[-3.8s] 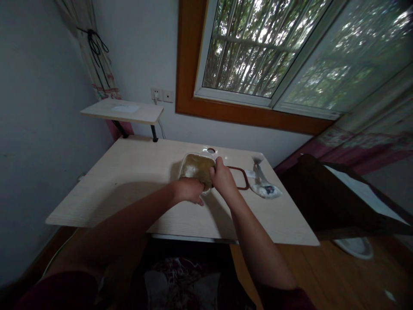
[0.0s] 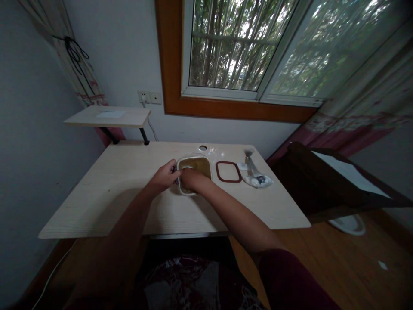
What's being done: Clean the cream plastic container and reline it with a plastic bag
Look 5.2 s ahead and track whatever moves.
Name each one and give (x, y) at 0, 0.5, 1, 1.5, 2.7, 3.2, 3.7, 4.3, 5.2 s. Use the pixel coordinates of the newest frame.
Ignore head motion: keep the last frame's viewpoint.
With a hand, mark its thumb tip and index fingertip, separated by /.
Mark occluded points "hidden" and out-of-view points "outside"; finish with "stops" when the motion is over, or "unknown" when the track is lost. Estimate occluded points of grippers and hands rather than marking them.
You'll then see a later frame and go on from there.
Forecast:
cream plastic container: (194, 175) (196, 178) (190, 171) (194, 178) (189, 172) (186, 169) (185, 168) stops
clear plastic liner bag: (194, 173) (196, 176) (190, 170) (194, 177) (189, 171) (186, 168) (185, 167) stops
left hand: (180, 172)/(176, 172) (182, 176)/(178, 175) (178, 171)/(172, 169) (181, 179)/(176, 175) (175, 158)/(175, 150) (172, 152)/(185, 157) unknown
right hand: (180, 180)/(181, 178) (175, 179)/(175, 178) (188, 170)/(180, 166) (187, 171)/(185, 170) (198, 157)/(191, 154) (194, 154)/(189, 154) (198, 148)/(191, 151) (203, 166)/(202, 159) (192, 181)/(203, 148)

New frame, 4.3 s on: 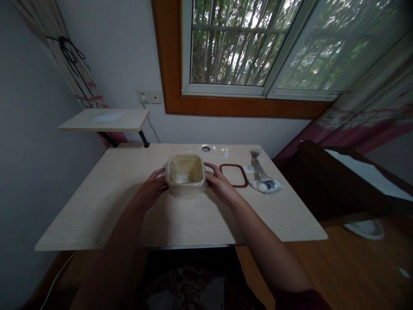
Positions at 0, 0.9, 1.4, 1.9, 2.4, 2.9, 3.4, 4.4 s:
left hand: (168, 178)/(167, 170) (183, 191)/(166, 156) unknown
right hand: (205, 174)/(204, 164) (192, 193)/(205, 153) (184, 191)/(190, 162) (204, 188)/(203, 170) (197, 164)/(204, 166) (200, 161)/(202, 155) (196, 163)/(194, 161) (199, 157)/(194, 154)

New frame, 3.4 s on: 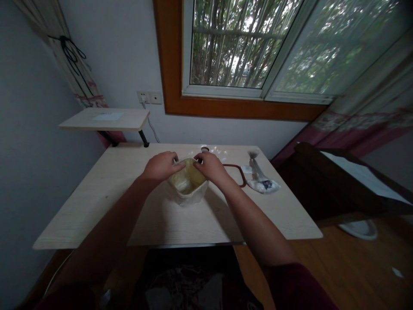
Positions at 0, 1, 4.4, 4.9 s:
cream plastic container: (188, 180) (192, 177) (201, 182) (197, 178)
clear plastic liner bag: (188, 178) (192, 176) (201, 180) (197, 177)
left hand: (184, 166)/(177, 164) (181, 169)/(181, 159) (187, 178)/(183, 178) (182, 175)/(177, 175)
right hand: (195, 163)/(193, 161) (199, 157)/(194, 154) (185, 189)/(183, 183) (186, 177)/(185, 177)

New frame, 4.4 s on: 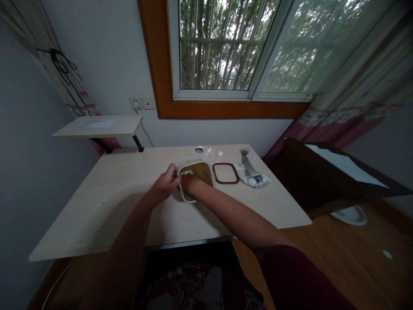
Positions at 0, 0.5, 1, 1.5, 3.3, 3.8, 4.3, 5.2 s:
cream plastic container: (196, 181) (191, 177) (192, 181) (195, 183) (193, 184) (194, 183) (185, 181) (180, 177)
clear plastic liner bag: (196, 179) (191, 176) (192, 179) (195, 181) (193, 182) (194, 181) (185, 179) (180, 175)
left hand: (181, 177)/(177, 177) (176, 174)/(171, 175) (178, 176)/(174, 177) (180, 179)/(176, 178) (178, 180)/(174, 178) (178, 179)/(174, 178) (171, 177)/(165, 176) (167, 165)/(164, 168)
right hand: (181, 189)/(179, 183) (181, 177)/(180, 177) (176, 177)/(178, 178) unknown

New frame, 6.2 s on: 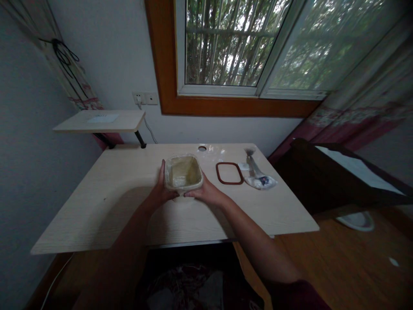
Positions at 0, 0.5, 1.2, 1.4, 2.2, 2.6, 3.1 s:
brown square rim ring: (229, 173) (229, 173) (229, 173) (229, 173) (224, 168) (223, 167) (221, 165)
left hand: (179, 195)/(162, 162) (181, 197)/(175, 168) (158, 178)/(158, 172) (158, 180)/(159, 177) stops
right hand: (184, 197)/(186, 165) (184, 199)/(182, 174) (221, 184)/(222, 179) (223, 184)/(223, 181) stops

